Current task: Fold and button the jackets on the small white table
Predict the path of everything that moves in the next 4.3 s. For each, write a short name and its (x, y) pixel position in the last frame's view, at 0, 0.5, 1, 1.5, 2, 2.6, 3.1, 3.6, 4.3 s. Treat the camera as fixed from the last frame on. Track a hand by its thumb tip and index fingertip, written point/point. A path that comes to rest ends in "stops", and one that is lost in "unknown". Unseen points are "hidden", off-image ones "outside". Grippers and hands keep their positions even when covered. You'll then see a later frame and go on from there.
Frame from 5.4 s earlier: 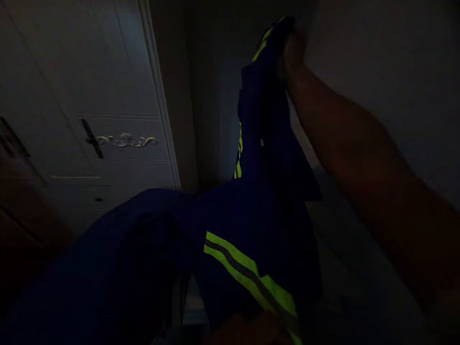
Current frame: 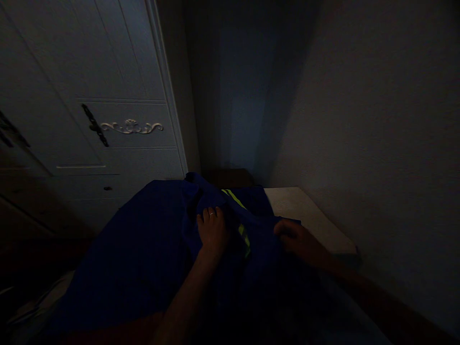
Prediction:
blue jacket with reflective stripes: (244, 244) (257, 208) (246, 228) (243, 241) (244, 251) (246, 250) (249, 251) (248, 247) (249, 246)
left hand: (226, 226)/(219, 208) (199, 225)/(192, 209) (217, 245)/(213, 248) (209, 262)/(209, 270) (215, 292)/(210, 297) (216, 277)/(221, 265) (224, 266)/(223, 287) (236, 270)/(239, 286) (237, 263)/(238, 272)

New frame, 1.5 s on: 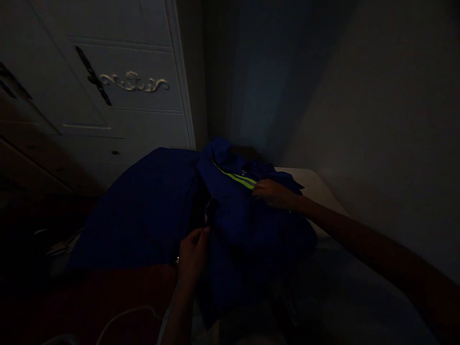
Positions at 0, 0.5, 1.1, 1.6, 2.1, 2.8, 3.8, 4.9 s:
blue jacket with reflective stripes: (248, 213) (248, 222) (251, 221) (255, 222) (254, 219) (254, 218) (255, 216) (253, 215)
left hand: (212, 228)/(212, 235) (216, 254)/(211, 258) (218, 242)/(223, 232) (227, 233)/(225, 251) (238, 238)/(240, 253) (241, 232)/(241, 240) (239, 234)/(241, 232) (238, 235)/(236, 232)
right hand: (259, 194)/(251, 196) (287, 191)/(276, 188) (223, 229)/(221, 233) (237, 232)/(243, 233) (245, 232)/(245, 231) (246, 234)/(248, 234) (246, 236)/(246, 238) (243, 236)/(242, 236)

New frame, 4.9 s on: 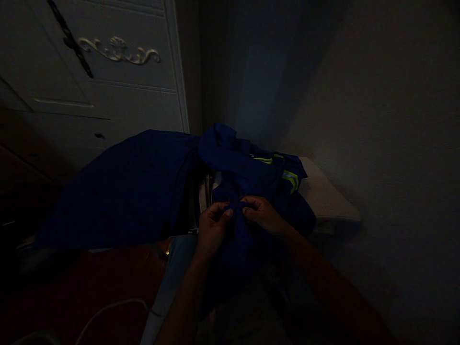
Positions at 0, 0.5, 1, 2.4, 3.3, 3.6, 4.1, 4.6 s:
left hand: (235, 210)/(233, 209) (236, 209)/(234, 209) (235, 205)/(229, 207) (232, 205)/(223, 207) (225, 205)/(218, 211) (227, 204)/(218, 206) (235, 203)/(224, 204) (224, 201)/(210, 210)
right hand: (241, 211)/(240, 213) (241, 207)/(238, 209) (230, 216)/(234, 213) (235, 208)/(234, 210) (229, 207)/(232, 214) (230, 211)/(234, 215) (232, 212)/(232, 208) (234, 209)/(232, 207)

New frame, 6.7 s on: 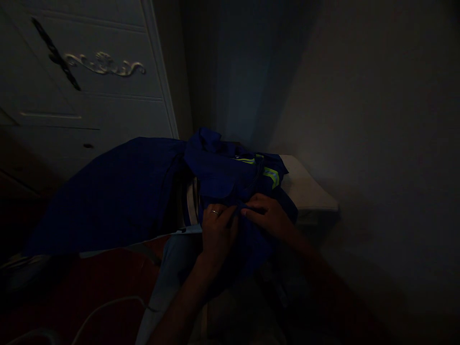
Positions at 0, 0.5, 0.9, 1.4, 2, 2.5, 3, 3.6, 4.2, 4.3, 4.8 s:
left hand: (235, 213)/(238, 207) (239, 208)/(240, 210) (238, 206)/(239, 210) (220, 207)/(223, 211) (238, 209)/(238, 197) (236, 199)/(236, 199) (236, 194)/(236, 198) (233, 193)/(234, 198) (207, 187)/(203, 202) (223, 188)/(212, 199) (233, 197)/(231, 193)
right hand: (242, 211)/(241, 214) (241, 207)/(241, 212) (242, 206)/(240, 211) (251, 211)/(250, 209) (264, 214)/(260, 207) (239, 203)/(238, 203) (242, 197)/(239, 202) (239, 196)/(236, 193) (279, 198)/(277, 200) (273, 198)/(269, 199) (240, 190)/(240, 187)

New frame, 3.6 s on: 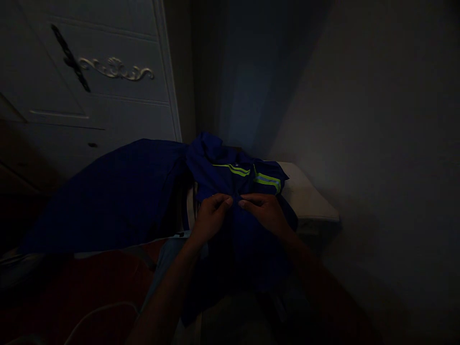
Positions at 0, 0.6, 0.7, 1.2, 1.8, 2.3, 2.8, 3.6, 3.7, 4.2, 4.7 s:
left hand: (233, 199)/(234, 204) (207, 192)/(203, 207) (224, 194)/(212, 204) (233, 203)/(231, 199) (241, 196)/(239, 199) (238, 191)/(237, 193) (237, 188)/(233, 193) (212, 181)/(211, 187) (220, 191)/(219, 192) (239, 186)/(240, 189) (239, 179)/(238, 183)
right hand: (239, 203)/(236, 199) (280, 206)/(277, 208) (274, 206)/(269, 207) (241, 197)/(241, 193) (240, 192)/(243, 194) (241, 191)/(241, 190) (239, 192)/(240, 191) (271, 191)/(269, 189) (275, 197)/(273, 194) (244, 186)/(243, 187) (248, 181)/(245, 181)

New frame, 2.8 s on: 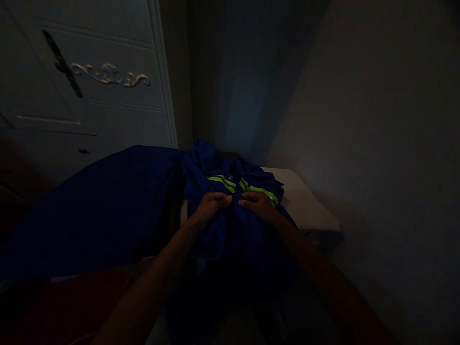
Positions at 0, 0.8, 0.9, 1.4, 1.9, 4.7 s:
blue jacket with reflective stripes: (237, 215) (237, 214) (238, 215) (237, 214) (236, 213) (247, 216)
left hand: (235, 199)/(231, 204) (209, 192)/(207, 198) (217, 203)/(216, 203) (237, 196)/(238, 198) (237, 188)/(236, 192) (224, 240)/(211, 219)
right hand: (237, 203)/(238, 201) (271, 202)/(268, 199) (275, 208)/(272, 204) (242, 196)/(241, 196) (246, 190)/(243, 190) (235, 154)/(236, 152)

